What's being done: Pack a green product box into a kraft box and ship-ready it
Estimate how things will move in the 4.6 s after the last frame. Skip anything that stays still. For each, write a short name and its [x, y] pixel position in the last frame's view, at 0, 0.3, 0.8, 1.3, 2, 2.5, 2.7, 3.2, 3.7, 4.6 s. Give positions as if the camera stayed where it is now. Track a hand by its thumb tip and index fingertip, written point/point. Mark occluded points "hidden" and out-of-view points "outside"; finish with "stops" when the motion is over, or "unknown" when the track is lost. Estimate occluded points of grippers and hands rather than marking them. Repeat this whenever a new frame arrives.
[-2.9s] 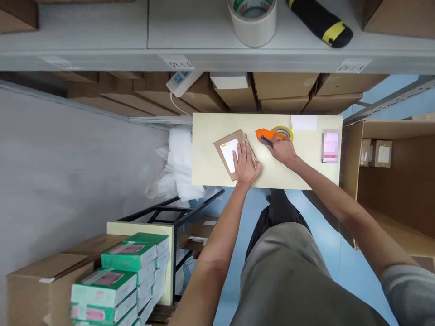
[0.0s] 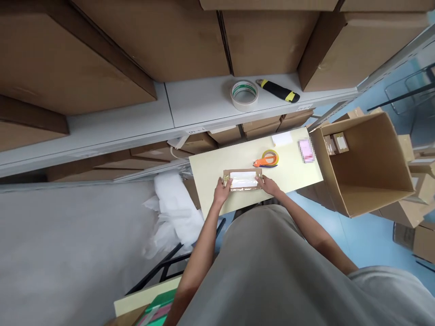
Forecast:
small kraft box with white label: [243, 179] [243, 177] [241, 176] [245, 177] [245, 177] [245, 177] [244, 178] [257, 179] [313, 177] [340, 174]
orange and blue tape dispenser: [267, 159] [266, 159] [265, 153] [226, 119] [195, 96] [194, 97] [194, 97] [194, 97] [194, 97] hidden
left hand: [231, 178]/[226, 177] [234, 177]/[221, 175] [265, 174]/[263, 169] [230, 145]/[227, 137] [200, 171]/[202, 162] [230, 182]/[228, 176] [230, 181]/[228, 176] [249, 178]/[240, 172] [309, 177]/[304, 163] [337, 174]/[335, 168]
right hand: [257, 177]/[260, 178] [267, 169]/[266, 161] [269, 160]/[268, 155] [232, 138]/[230, 124] [207, 113]/[196, 90] [262, 180]/[263, 179] [261, 180]/[262, 181] [270, 184]/[274, 187] [325, 187]/[318, 196] [344, 181]/[337, 187]

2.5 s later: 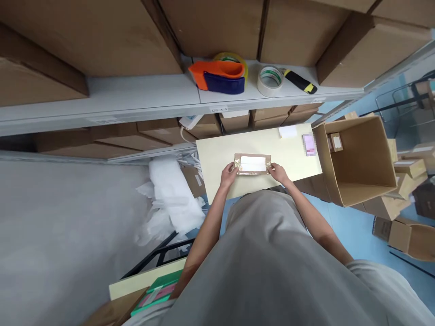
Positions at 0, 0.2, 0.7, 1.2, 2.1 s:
small kraft box with white label: [252, 164] [252, 165] [266, 164] [318, 165] [334, 170]
left hand: [238, 167]/[236, 162] [238, 166]/[236, 161] [260, 163]/[250, 157] [317, 164]/[311, 152] [332, 170]/[330, 165]
right hand: [268, 168]/[268, 167] [268, 168]/[268, 169] [278, 171]/[280, 174] [327, 175]/[320, 184] [337, 176]/[331, 182]

